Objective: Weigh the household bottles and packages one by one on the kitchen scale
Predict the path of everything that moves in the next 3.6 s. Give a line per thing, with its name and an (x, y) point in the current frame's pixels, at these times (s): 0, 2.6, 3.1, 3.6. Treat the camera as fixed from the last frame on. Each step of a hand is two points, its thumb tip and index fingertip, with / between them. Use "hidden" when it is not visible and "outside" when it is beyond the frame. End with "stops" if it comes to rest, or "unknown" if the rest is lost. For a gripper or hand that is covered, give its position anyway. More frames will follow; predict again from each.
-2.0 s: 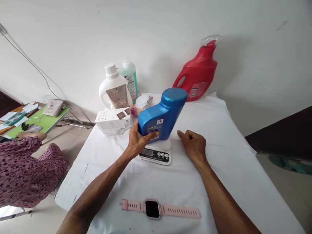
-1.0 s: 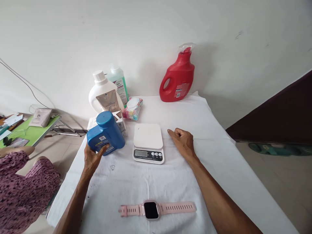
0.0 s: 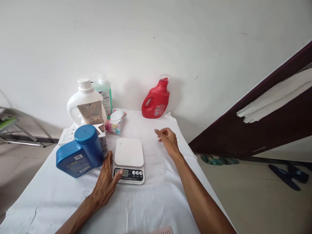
red detergent jug with clear cap: (156, 100) (174, 122) (142, 129) (140, 130)
left hand: (120, 168)/(111, 152) (141, 121)/(144, 121) (114, 131)/(120, 127) (118, 130)/(122, 124)

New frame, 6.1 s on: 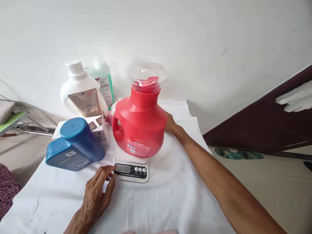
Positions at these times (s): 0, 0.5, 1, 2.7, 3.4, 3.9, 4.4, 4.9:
red detergent jug with clear cap: (140, 122) (140, 122) (140, 122) (128, 157) (43, 187) (38, 183) (33, 178) (33, 178)
left hand: (112, 175)/(116, 168) (110, 173)/(114, 168) (112, 179)/(113, 179) (89, 198)/(65, 211) (5, 213)/outside unknown

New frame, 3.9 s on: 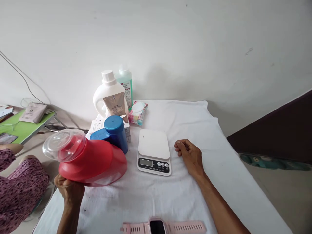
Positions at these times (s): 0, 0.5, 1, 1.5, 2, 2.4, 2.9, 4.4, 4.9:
pink wet wipes pack: (138, 112) (138, 112) (137, 112) (145, 111) (144, 111) (149, 110) (153, 137) (161, 137) (161, 137)
right hand: (177, 140)/(176, 146) (149, 126)/(158, 111) (135, 123)/(139, 102) (150, 112)/(150, 101) (142, 116)/(148, 105) (149, 112)/(154, 105) (154, 143)/(154, 127) (181, 130)/(166, 136) (179, 129)/(165, 131)

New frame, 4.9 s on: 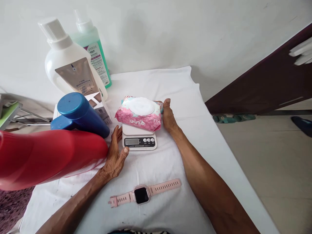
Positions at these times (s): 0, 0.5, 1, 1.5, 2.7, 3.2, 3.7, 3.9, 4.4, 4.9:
blue plastic bottle: (80, 118) (80, 118) (80, 118) (80, 118) (80, 118) (80, 118) (80, 118) (80, 118) (78, 118) (80, 110)
pink wet wipes pack: (139, 113) (139, 113) (139, 113) (139, 113) (138, 96) (147, 71) (148, 68) stops
left hand: (126, 148)/(118, 125) (126, 147)/(118, 125) (146, 180)/(132, 142) (152, 180)/(147, 169) (156, 170)/(149, 167) (157, 168)/(148, 167) (155, 170)/(148, 167) stops
right hand: (159, 101)/(146, 106) (175, 97)/(153, 100) (186, 94)/(158, 103) (179, 94)/(157, 104) (141, 100)/(150, 90) (150, 74)/(156, 59) (152, 82)/(153, 78) (134, 85)/(137, 83) (65, 134)/(68, 104) (53, 103)/(72, 89)

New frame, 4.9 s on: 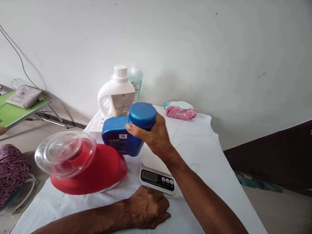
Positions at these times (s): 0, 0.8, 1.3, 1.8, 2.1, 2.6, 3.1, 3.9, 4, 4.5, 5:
blue plastic bottle: (128, 132) (177, 140) (183, 142) (180, 139) (180, 139) (180, 139) (180, 139) (204, 123) (203, 117) (199, 113) (201, 113)
right hand: (123, 124)/(131, 114) (180, 129)/(184, 126) (195, 139)/(193, 127) (198, 148)/(186, 152) (195, 146)/(184, 155) (191, 146)/(184, 156) (205, 148)/(191, 147) (203, 117)/(212, 111) (203, 112)/(215, 105) (199, 106)/(212, 103) (196, 113)/(227, 107)

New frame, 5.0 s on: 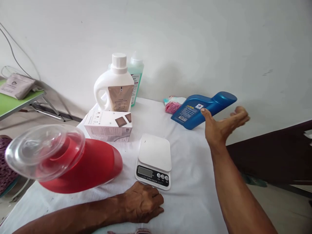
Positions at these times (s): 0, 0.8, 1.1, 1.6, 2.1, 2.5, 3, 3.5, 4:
white printed cardboard box: (108, 126) (110, 125) (134, 121) (168, 141) stops
left hand: (163, 212)/(154, 205) (163, 212)/(155, 204) (161, 211)/(154, 204) (160, 209)/(153, 205) (160, 207)/(153, 204) (160, 207)/(154, 204) (161, 206)/(153, 205) (160, 207)/(153, 204) (163, 163)/(166, 145)
right hand: (197, 109)/(229, 104) (113, 135)/(124, 117) (139, 136)/(154, 113) (173, 154)/(189, 134) (236, 146)/(199, 137) (188, 149)/(186, 155) (186, 151)/(187, 158) (185, 150)/(186, 156) (194, 145)/(186, 152)

